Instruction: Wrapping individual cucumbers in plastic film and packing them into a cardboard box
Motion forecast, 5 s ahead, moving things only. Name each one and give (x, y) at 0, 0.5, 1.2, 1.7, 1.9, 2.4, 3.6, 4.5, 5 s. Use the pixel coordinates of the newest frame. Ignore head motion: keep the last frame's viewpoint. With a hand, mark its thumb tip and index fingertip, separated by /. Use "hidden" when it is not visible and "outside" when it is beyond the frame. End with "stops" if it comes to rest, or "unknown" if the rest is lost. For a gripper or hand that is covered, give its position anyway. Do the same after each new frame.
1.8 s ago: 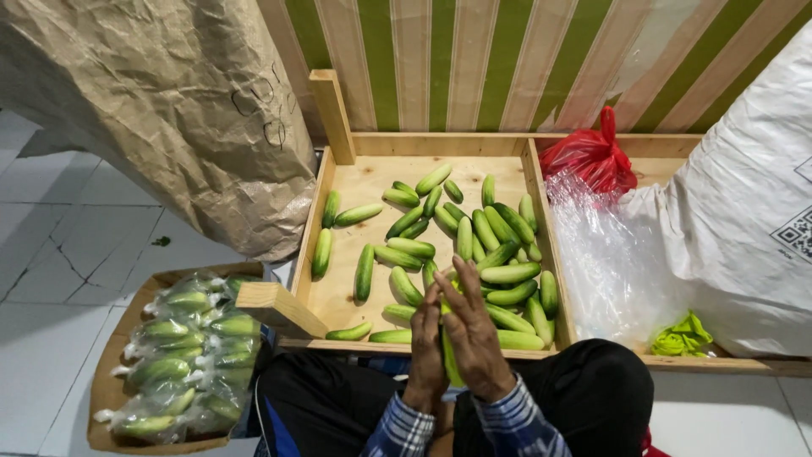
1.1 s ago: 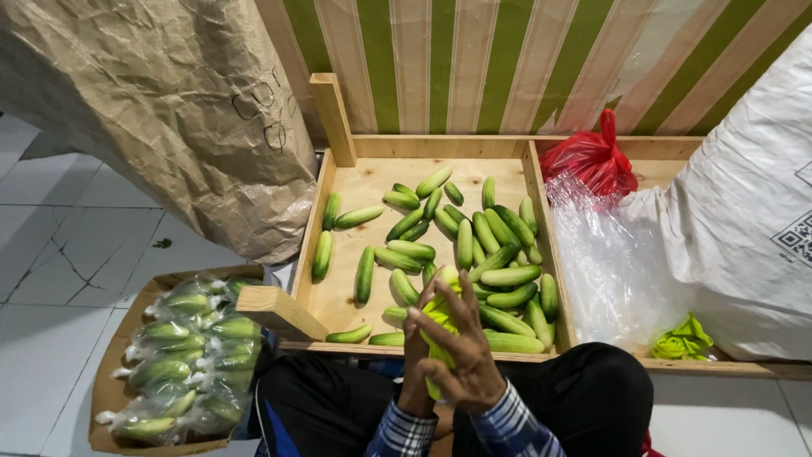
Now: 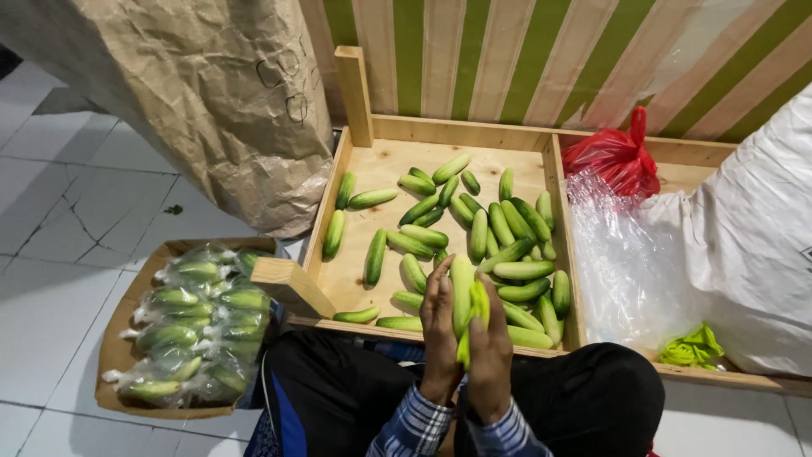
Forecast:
green cucumber: (462, 294) (463, 331) (460, 283) (472, 316) (476, 314) (446, 285) (432, 287) (455, 319) (428, 293)
neon yellow-green cloth: (476, 315) (465, 283) (453, 302) (467, 264) (482, 259) (457, 321) (456, 320) (457, 272) (450, 324)
left hand: (443, 280)/(454, 258) (456, 298)/(470, 277) (424, 283)/(456, 266) (450, 290)/(474, 304) (466, 283)/(461, 263) (422, 272)/(435, 259) (425, 276)/(444, 278) (442, 281)/(449, 270) (408, 277)/(429, 275)
right hand: (480, 319)/(485, 279) (458, 283)/(451, 261) (458, 320)/(461, 281) (477, 250)/(469, 238) (486, 282)/(499, 246) (453, 345)/(474, 301) (460, 335)/(471, 292) (455, 289)/(462, 267) (452, 358)/(457, 314)

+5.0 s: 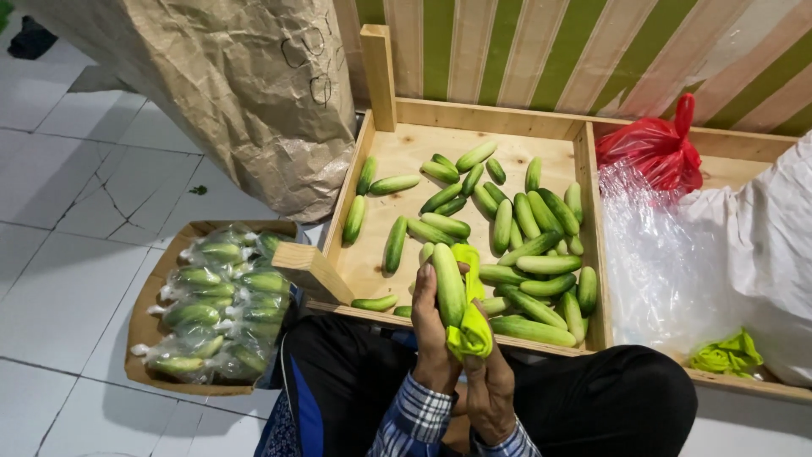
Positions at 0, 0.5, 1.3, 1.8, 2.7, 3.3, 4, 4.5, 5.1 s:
green cucumber: (448, 284) (456, 284) (479, 314) (464, 280) (489, 293) (476, 259) (493, 278) (472, 258) (476, 295)
neon yellow-green cloth: (471, 317) (471, 320) (488, 248) (478, 324) (507, 238) (468, 301) (513, 226) (489, 284) (465, 268)
left hand: (428, 268)/(450, 266) (434, 267)/(444, 245) (469, 279)/(475, 265) (452, 259)/(460, 249) (483, 256)/(491, 246) (459, 249)/(469, 229) (491, 249)/(494, 229) (454, 239)/(463, 221) (484, 259)/(496, 243)
right hand: (472, 353)/(478, 308) (463, 349)/(488, 300) (493, 245)/(480, 247) (477, 339)/(487, 301) (524, 235)/(510, 218) (471, 316)/(477, 276) (530, 223)/(534, 192) (501, 299)/(511, 265) (474, 267)/(464, 240)

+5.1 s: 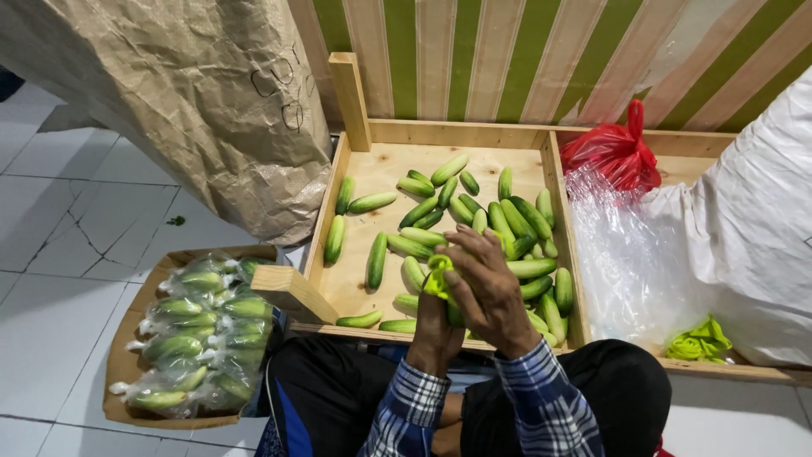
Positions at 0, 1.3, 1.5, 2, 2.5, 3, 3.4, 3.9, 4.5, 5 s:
green cucumber: (454, 302) (465, 264) (475, 265) (466, 292) (460, 269) (465, 297) (462, 264) (458, 299) (465, 265) (468, 296)
neon yellow-green cloth: (439, 275) (446, 293) (450, 292) (484, 251) (433, 305) (476, 243) (452, 289) (454, 259) (443, 289) (474, 238)
left hand: (459, 267)/(470, 251) (439, 263)/(462, 244) (454, 265)/(469, 250) (454, 260)/(462, 242) (447, 269)/(465, 253) (459, 267)/(462, 247) (449, 258)/(457, 243) (456, 268)/(471, 258) (447, 250)/(468, 249) (470, 270)/(477, 257)
right hand: (447, 274)/(436, 249) (446, 330)/(438, 300) (443, 306)/(441, 268) (484, 259)/(494, 234) (438, 330)/(430, 302) (481, 248)/(483, 224) (462, 326)/(462, 295) (453, 264)/(446, 242) (447, 322)/(443, 288) (476, 248)/(474, 232)

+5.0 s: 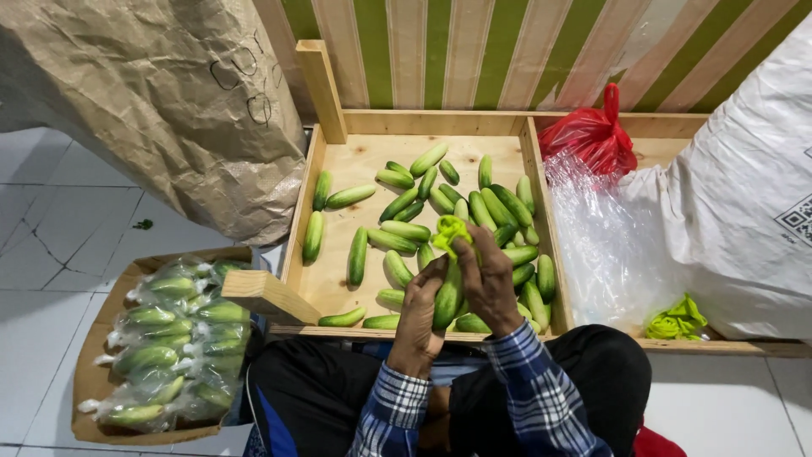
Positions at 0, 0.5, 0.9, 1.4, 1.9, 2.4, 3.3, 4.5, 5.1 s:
green cucumber: (449, 292) (432, 277) (433, 278) (428, 278) (426, 274) (421, 273) (439, 280) (413, 278) (413, 258)
neon yellow-green cloth: (450, 235) (509, 278) (515, 319) (500, 336) stops
small clear plastic bag: hidden hidden hidden hidden hidden hidden (502, 205) (436, 236) (439, 240)
left hand: (450, 265)/(457, 251) (423, 256)/(434, 244) (424, 255)/(437, 245) (421, 255)/(434, 247) (419, 250)/(433, 243) (412, 249)/(427, 244) (436, 258)/(441, 246) (422, 247)/(419, 256) (435, 247)/(430, 254)
right hand: (455, 242)/(453, 226) (510, 276)/(516, 266) (489, 338)/(500, 328) (493, 310)/(506, 314) (572, 249)/(572, 243) (564, 272)/(567, 258) (525, 223)/(521, 220) (412, 283)/(418, 261) (415, 280)/(420, 270)

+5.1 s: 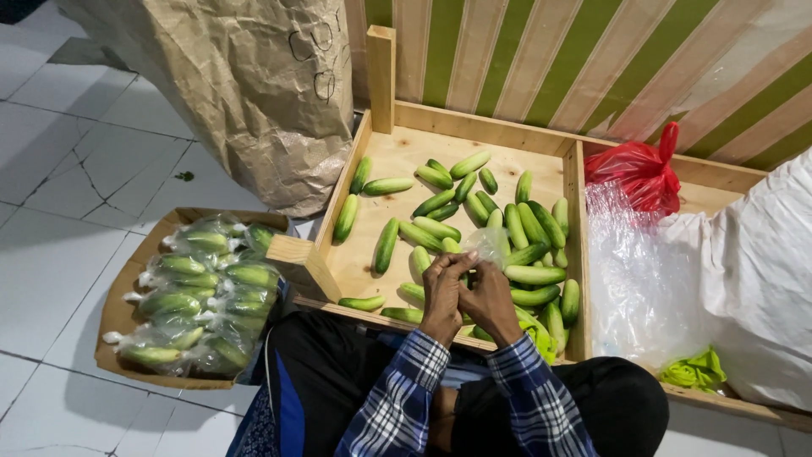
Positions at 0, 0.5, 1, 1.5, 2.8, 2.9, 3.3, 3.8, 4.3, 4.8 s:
green cucumber: (455, 260) (469, 278) (492, 244) (496, 232) (495, 219) (503, 216) (505, 219) (494, 233) (486, 244) (485, 244)
small clear plastic bag: (483, 248) (466, 232) (463, 240) (461, 239) (474, 250) (475, 249) (472, 237) (452, 236) (417, 231) (407, 243)
left hand: (479, 253)/(472, 260) (462, 239)/(456, 244) (472, 251)/(461, 249) (449, 238)/(444, 236) (469, 249)/(471, 247) (467, 249)/(471, 246) (462, 234)/(464, 229) (458, 232)/(463, 226) (471, 227)/(475, 223) (469, 224)/(471, 222)
right hand: (452, 283)/(456, 273) (470, 289)/(468, 270) (469, 247)/(482, 247) (480, 249)/(485, 242) (488, 244)/(501, 222) (499, 241)/(511, 220) (496, 236)/(506, 220) (501, 252)/(495, 220) (480, 261)/(488, 230) (486, 262)/(492, 221)

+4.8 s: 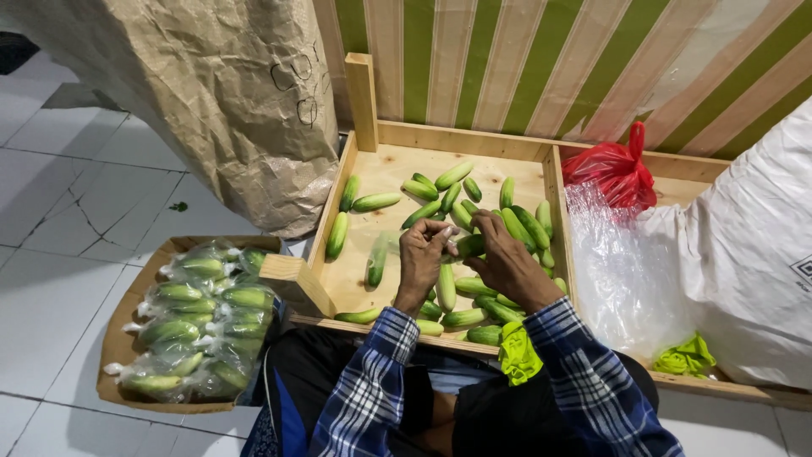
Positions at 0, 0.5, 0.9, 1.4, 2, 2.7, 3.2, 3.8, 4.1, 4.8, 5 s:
green cucumber: (467, 246) (458, 249) (447, 270) (447, 281) (455, 273) (451, 272) (449, 276) (465, 276) stops
small clear plastic bag: (393, 251) (443, 248) (449, 256) (452, 263) (458, 258) (457, 260) (456, 261) (466, 264) stops
left hand: (450, 229)/(452, 227) (447, 226)/(445, 226) (441, 228)/(441, 228) (435, 240)/(439, 238) (446, 236)/(449, 237) (453, 235)/(444, 238) (456, 236)/(448, 228) (465, 231)/(465, 230) (469, 228)/(471, 228) (480, 227)/(483, 226) (476, 226)/(478, 224)
right hand: (469, 264)/(471, 224) (483, 252)/(460, 218) (478, 244)/(475, 248) (481, 258)/(481, 258) (481, 247)/(481, 237) (471, 234)/(474, 229) (471, 235)/(474, 229) (474, 230)/(477, 227) (478, 238)/(469, 228) (470, 242)/(475, 229) (472, 236)/(476, 229)

